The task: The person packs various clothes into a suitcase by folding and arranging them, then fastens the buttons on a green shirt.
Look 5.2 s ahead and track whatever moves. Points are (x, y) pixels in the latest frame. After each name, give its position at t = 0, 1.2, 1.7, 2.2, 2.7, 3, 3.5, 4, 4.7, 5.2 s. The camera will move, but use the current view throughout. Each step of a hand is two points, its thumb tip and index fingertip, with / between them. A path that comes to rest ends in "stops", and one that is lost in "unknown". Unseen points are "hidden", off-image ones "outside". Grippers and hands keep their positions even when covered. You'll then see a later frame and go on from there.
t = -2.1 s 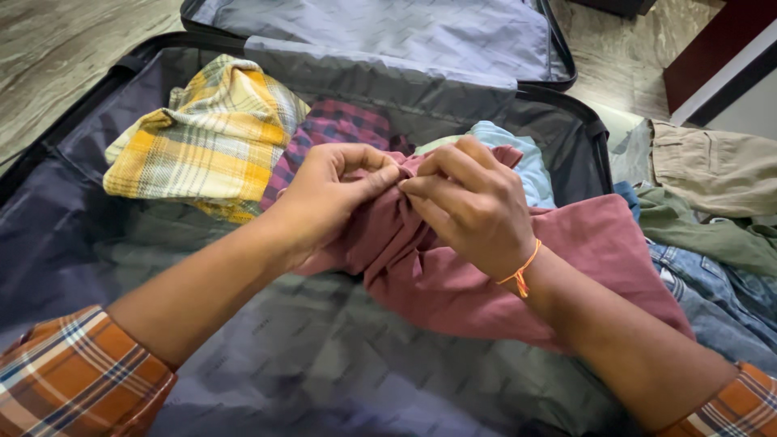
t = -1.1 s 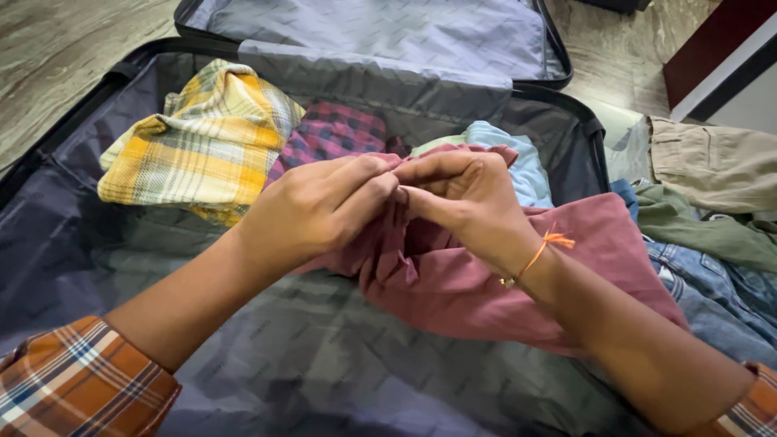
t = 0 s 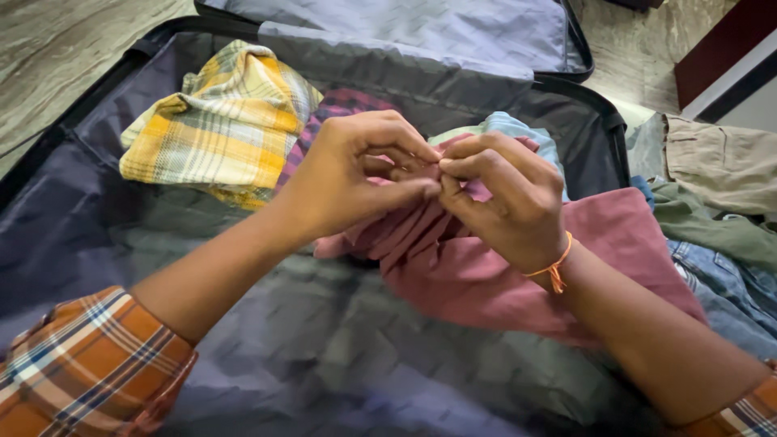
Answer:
left hand: (429, 188)/(433, 162) (411, 198)/(428, 176) (419, 175)/(436, 157) (430, 181)/(430, 159) (419, 170)/(433, 155) (411, 182)/(418, 167) (403, 197)/(422, 175) (408, 186)/(411, 169) (424, 166)/(423, 160) (414, 184)/(407, 171)
right hand: (440, 169)/(454, 165) (443, 182)/(450, 161) (445, 170)/(451, 159) (447, 171)/(451, 156) (442, 172)/(455, 169) (442, 185)/(444, 172) (439, 178)/(424, 156) (432, 183)/(430, 162) (428, 179)/(432, 163) (421, 186)/(417, 176)

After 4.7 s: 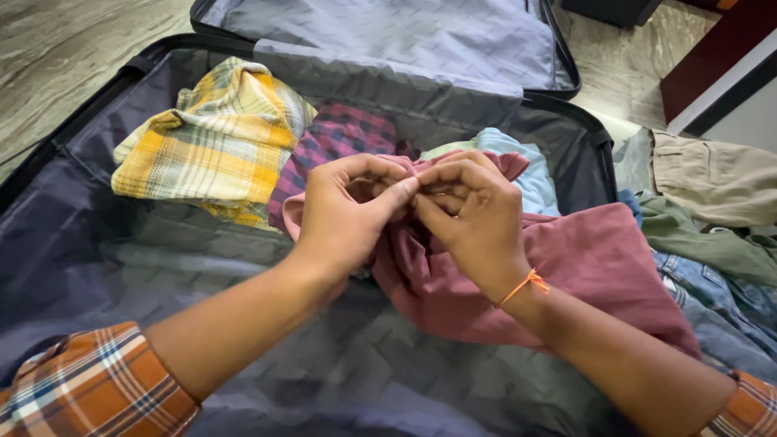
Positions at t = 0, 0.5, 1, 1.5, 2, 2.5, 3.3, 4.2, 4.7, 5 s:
left hand: (413, 183)/(412, 178) (404, 200)/(397, 188) (407, 195)/(403, 194) (402, 198)/(405, 198) (398, 197)/(408, 195) (397, 181)/(408, 174) (369, 193)/(370, 183) (309, 181)/(297, 158) (394, 270)/(395, 222) (344, 282)/(352, 250)
right hand: (417, 195)/(421, 179) (411, 202)/(407, 192) (416, 198)/(413, 188) (412, 199)/(410, 192) (419, 197)/(416, 188) (432, 172)/(417, 169) (407, 218)/(402, 192) (440, 179)/(441, 184) (437, 163)/(443, 177) (462, 165)/(444, 163)

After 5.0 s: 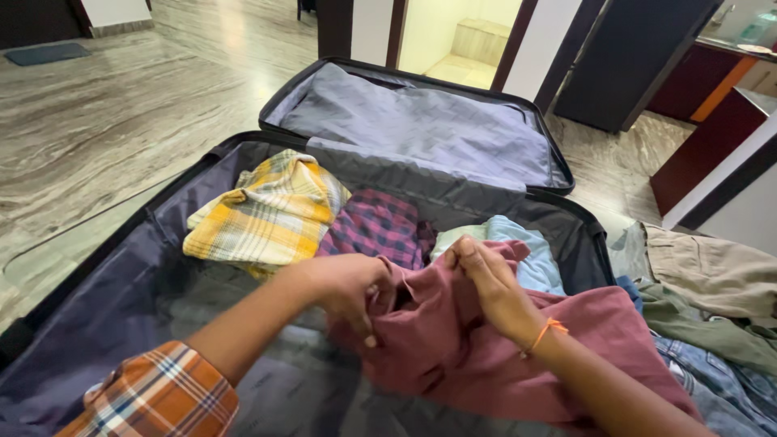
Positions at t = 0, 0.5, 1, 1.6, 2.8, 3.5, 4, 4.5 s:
dusty pink polo shirt: (488, 340) (484, 340) (483, 337) (496, 338) (481, 331) (470, 327) (461, 293) (440, 264)
left hand: (369, 343)/(375, 315) (351, 350)/(378, 333) (376, 313)/(355, 286) (382, 297)/(385, 269) (355, 287)/(378, 212) (347, 227)/(357, 229) (300, 168)/(293, 179) (255, 176)/(272, 188)
right hand: (469, 246)/(454, 244) (453, 312)/(443, 291) (423, 311)/(430, 300) (428, 306)/(430, 286) (481, 232)/(481, 224) (449, 327)/(428, 289) (516, 245)/(536, 233) (433, 147)/(445, 72)

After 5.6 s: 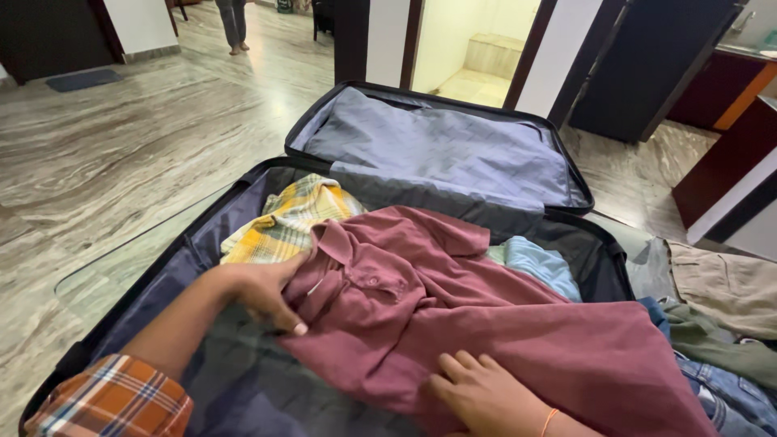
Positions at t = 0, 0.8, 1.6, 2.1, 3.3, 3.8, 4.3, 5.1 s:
dusty pink polo shirt: (467, 322) (464, 328) (457, 329) (457, 334) (441, 307) (447, 307) (462, 323) (489, 322)
left hand: (296, 328)/(304, 246) (313, 268)/(318, 235) (339, 300)/(322, 229) (316, 317)/(368, 295) (295, 226)/(308, 232) (307, 232)/(318, 234) (303, 370)/(301, 343) (384, 308)/(394, 286)
right hand: (452, 427)/(436, 388) (440, 415)/(426, 401) outside/(432, 414) (405, 273)/(378, 229) (350, 226)/(343, 199) (364, 418)/(376, 402) (384, 412)/(381, 374) (390, 336)/(393, 346)

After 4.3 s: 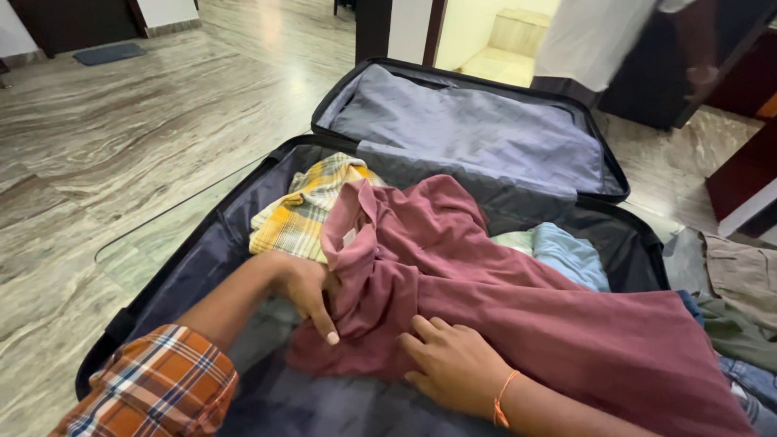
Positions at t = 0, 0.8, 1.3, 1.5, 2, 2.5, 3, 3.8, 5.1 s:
dusty pink polo shirt: (488, 301) (519, 301) (514, 305) (511, 304) (516, 307) (513, 315) (495, 316) (491, 319) (412, 317)
left hand: (330, 340)/(326, 314) (414, 283)/(422, 262) (409, 303)/(405, 276) (416, 282)/(404, 246) (383, 255)/(370, 214) (414, 330)/(417, 298) (371, 372)/(350, 350) (373, 272)/(375, 222) (338, 249)/(337, 191)
right hand: (409, 384)/(406, 347) (418, 311)/(419, 321) (404, 326)/(412, 355) (431, 288)/(402, 321) (437, 329)/(429, 327) (466, 259)/(455, 250) (453, 320)/(436, 267) (488, 325)/(491, 303) (485, 292)/(505, 267)

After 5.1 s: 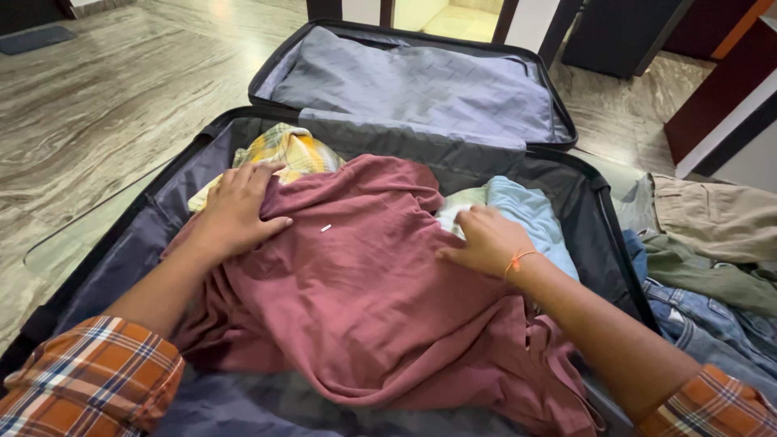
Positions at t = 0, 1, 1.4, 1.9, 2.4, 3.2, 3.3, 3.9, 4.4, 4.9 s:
dusty pink polo shirt: (370, 285) (369, 303) (374, 304) (390, 282) (403, 281) (398, 281) (397, 281) (388, 281) (372, 279) (391, 296)
left hand: (288, 225)/(279, 165) (375, 302)/(393, 256) (339, 244)/(345, 237) (301, 178)/(283, 173) (292, 184)/(294, 155) (276, 175)/(269, 144) (288, 191)/(277, 145) (293, 215)/(297, 171) (291, 203)/(288, 181) (294, 208)/(292, 187)
right hand: (441, 253)/(460, 226) (378, 296)/(374, 283) (444, 279)/(425, 246) (573, 199)/(571, 197) (583, 189)/(585, 183) (575, 161)/(553, 146) (564, 160)/(558, 140) (449, 278)/(468, 276) (522, 402)/(519, 388) outside

